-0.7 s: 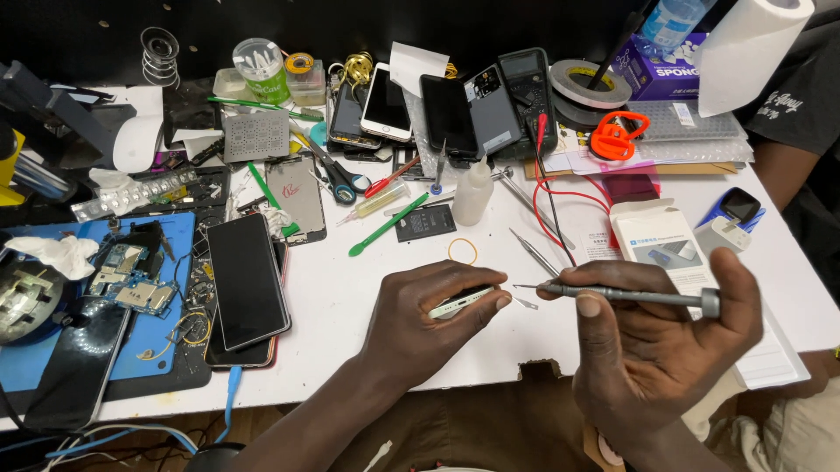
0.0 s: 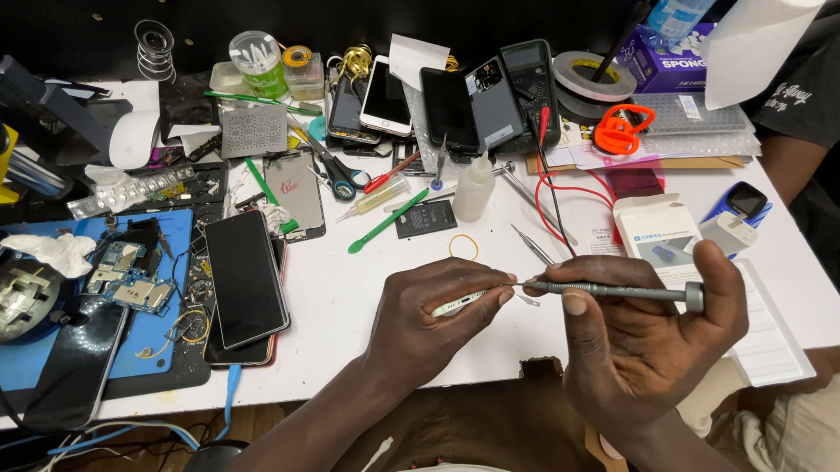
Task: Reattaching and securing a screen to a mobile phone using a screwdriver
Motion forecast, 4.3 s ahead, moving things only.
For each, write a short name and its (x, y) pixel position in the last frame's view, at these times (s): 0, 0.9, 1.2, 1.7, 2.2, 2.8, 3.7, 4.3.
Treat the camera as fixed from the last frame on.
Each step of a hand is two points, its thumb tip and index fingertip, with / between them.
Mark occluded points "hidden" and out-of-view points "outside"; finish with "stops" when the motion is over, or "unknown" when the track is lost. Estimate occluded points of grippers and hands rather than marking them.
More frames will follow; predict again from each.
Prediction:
gray precision screwdriver: (614, 291) (616, 296) (615, 294) (593, 321) (581, 321) (518, 325) (504, 324) (495, 324)
left hand: (506, 292)/(512, 282) (508, 294)/(512, 284) (507, 294)/(511, 283) (510, 302)/(514, 280) (506, 303)/(514, 280) (495, 307)/(512, 281) (494, 310)/(502, 291) (499, 315)/(506, 290)
right hand: (579, 297)/(701, 255) (583, 301)/(697, 260) (582, 301)/(698, 258) (554, 319)/(683, 293) (543, 326)/(649, 289) (504, 340)/(539, 312) (503, 339)/(487, 316) (488, 333)/(504, 310)

